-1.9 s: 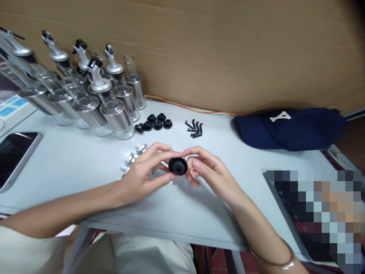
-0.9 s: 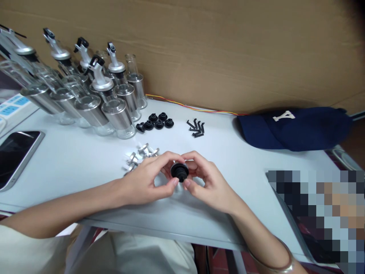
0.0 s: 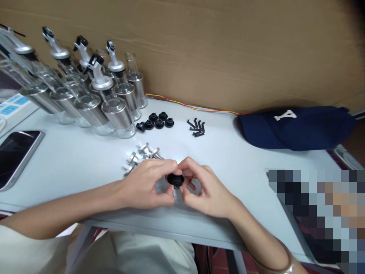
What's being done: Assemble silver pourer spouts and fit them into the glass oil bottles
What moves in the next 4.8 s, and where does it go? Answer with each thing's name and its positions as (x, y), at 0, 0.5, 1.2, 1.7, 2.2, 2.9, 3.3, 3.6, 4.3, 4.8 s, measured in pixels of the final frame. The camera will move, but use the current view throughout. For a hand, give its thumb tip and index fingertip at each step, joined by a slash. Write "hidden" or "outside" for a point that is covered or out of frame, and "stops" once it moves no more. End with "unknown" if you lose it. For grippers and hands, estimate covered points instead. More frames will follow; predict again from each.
silver pourer spout: hidden hidden (180, 170) (180, 161) (181, 160) (181, 161) (185, 171) (185, 171) (187, 168) (185, 167)
black ribbed stopper: (176, 180) (176, 179) (180, 178) (179, 173) (179, 172) (178, 175) (179, 184) (180, 184) (181, 182) (180, 181)
black plastic lever: (199, 135) (199, 135) (199, 135) (199, 135) (199, 135) (199, 135) (199, 135) (197, 138) (200, 150) (204, 148)
left hand: (170, 184)/(177, 180) (171, 183)/(177, 180) (175, 182)/(175, 171) (180, 177)/(181, 165) (181, 180)/(186, 162) (178, 177)/(185, 168) (179, 181)/(187, 178) (180, 183)/(187, 177) (181, 183)/(189, 176) (180, 180)/(190, 175)
right hand: (182, 191)/(180, 181) (182, 190)/(181, 180) (183, 188)/(183, 174) (184, 179)/(188, 170) (181, 179)/(185, 169) (191, 163)/(190, 155) (195, 155)/(200, 135) (195, 154)/(196, 136) (212, 154)/(194, 147) (208, 149)/(204, 151)

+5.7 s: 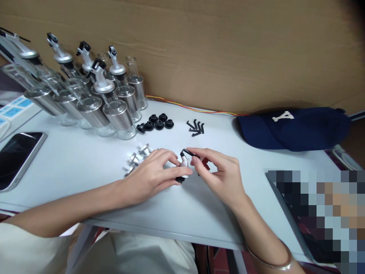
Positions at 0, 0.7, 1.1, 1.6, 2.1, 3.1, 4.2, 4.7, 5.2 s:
silver pourer spout: (185, 166) (184, 164) (185, 163) (184, 163) (185, 163) (182, 160) stops
black ribbed stopper: (180, 180) (180, 179) (180, 178) (180, 179) (180, 178) (178, 175) (178, 174) (178, 173) (177, 171)
black plastic lever: (188, 152) (188, 151) (189, 153) (188, 153) (188, 153) (182, 151) (180, 151) (180, 150) (178, 147)
left hand: (179, 178)/(190, 173) (177, 178)/(190, 172) (177, 176)/(189, 170) (178, 177)/(188, 171) (179, 179)/(188, 169) (177, 177)/(185, 166) (179, 179)/(179, 166) (179, 177)/(180, 167) (177, 174)/(181, 164)
right hand: (195, 158)/(185, 153) (196, 157)/(186, 154) (194, 161)/(185, 156) (194, 161)/(186, 157) (194, 163)/(187, 156) (183, 175)/(179, 148) (187, 169)/(182, 160) (187, 168)/(181, 163) (187, 167)/(183, 151)

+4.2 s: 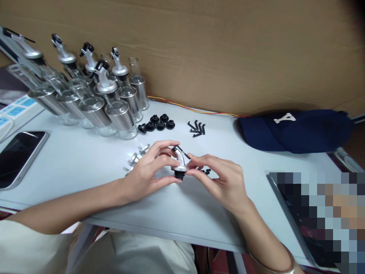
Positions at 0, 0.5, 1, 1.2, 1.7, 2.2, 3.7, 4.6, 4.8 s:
silver pourer spout: (180, 162) (180, 161) (180, 160) (181, 162) (183, 165) (187, 169) (212, 165) (253, 148) (251, 163)
black ribbed stopper: (179, 175) (178, 174) (178, 171) (179, 174) (178, 181) hidden hidden (238, 140) (232, 156)
black plastic lever: (182, 151) (182, 151) (180, 147) (182, 150) (185, 158) (191, 164) (227, 158) (282, 159) (290, 180)
glass oil bottle with steel sleeve: (96, 113) (96, 113) (96, 113) (96, 113) (96, 113) (96, 113) (86, 112) (194, 172) (198, 178)
left hand: (180, 179)/(180, 167) (180, 178)/(181, 167) (178, 175)/(182, 165) (176, 175)/(184, 166) (179, 177)/(187, 173) (179, 181)/(185, 179) (52, 71)/(53, 67) (219, 163)/(225, 138) (224, 181)/(240, 139)
right hand: (188, 170)/(183, 161) (188, 169)/(181, 164) (188, 168)/(184, 152) (189, 171)/(182, 156) (181, 175)/(178, 154) (187, 168)/(181, 161) (221, 158)/(212, 154) (257, 154)/(256, 148) (256, 173)/(255, 163)

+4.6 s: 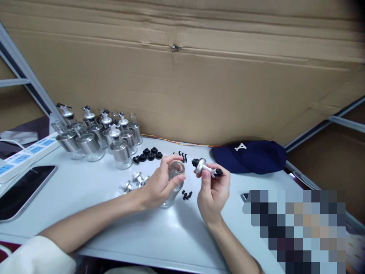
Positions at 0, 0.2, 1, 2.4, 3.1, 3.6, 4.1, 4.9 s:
silver pourer spout: (204, 167) (197, 175) (179, 170) (174, 176) (171, 168) (92, 137) (92, 133) (96, 129)
black ribbed stopper: (195, 163) (188, 171) (178, 178) hidden hidden hidden (94, 140) (98, 135)
black plastic lever: (218, 173) (214, 182) (189, 158) (181, 172) (180, 161) (88, 125) (90, 124) (92, 122)
glass oil bottle with steel sleeve: (171, 188) (172, 191) (172, 194) (172, 198) (167, 194) (105, 164) (103, 155) (104, 149)
left hand: (182, 177)/(183, 161) (185, 188)/(184, 161) (184, 191)/(182, 175) (180, 180)/(189, 186) (171, 160)/(177, 182) (93, 129)/(102, 145) (90, 132)/(99, 133) (129, 153)/(131, 151)
right hand: (205, 171)/(206, 168) (201, 181)/(198, 174) (180, 159)/(185, 172) (176, 176)/(175, 181) (196, 172)/(187, 164) (199, 168)/(191, 166) (190, 173)/(183, 173) (169, 178)/(168, 185)

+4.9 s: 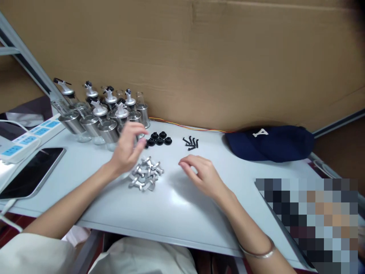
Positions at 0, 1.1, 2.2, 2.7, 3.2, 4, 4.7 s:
silver pourer spout: hidden (159, 172) (181, 169) (181, 171) (180, 176) stops
left hand: (139, 136)/(141, 133) (159, 163)/(159, 166) (183, 182)/(181, 170) (179, 186)/(188, 181) (177, 189)/(187, 183) (179, 189)/(185, 182) (177, 185)/(180, 178)
right hand: (183, 163)/(180, 170) (166, 185)/(165, 175) (187, 163)/(187, 173) (185, 166)/(187, 179) (183, 168)/(184, 180) (207, 177)/(202, 178) (191, 164)/(188, 165)

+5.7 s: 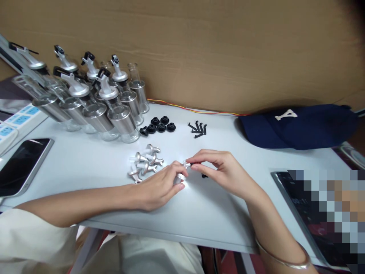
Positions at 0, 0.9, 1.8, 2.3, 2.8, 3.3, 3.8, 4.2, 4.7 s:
silver pourer spout: (182, 172) (184, 175) (184, 172) (181, 167) (180, 167) (183, 172) (189, 180) (196, 164) (201, 158)
left hand: (181, 184)/(185, 179) (183, 190)/(190, 183) (182, 185)/(188, 181) (179, 178)/(186, 173) (180, 180)/(187, 175) (181, 183)/(188, 179) (191, 190)/(192, 176) (152, 136)/(154, 136) (140, 133)/(148, 137)
right hand: (191, 166)/(185, 165) (196, 167)/(182, 167) (192, 164)/(182, 163) (193, 159)/(189, 160) (193, 157)/(190, 163) (191, 158)/(195, 172) (189, 160)/(192, 173) (205, 150)/(204, 164) (212, 146)/(209, 157)

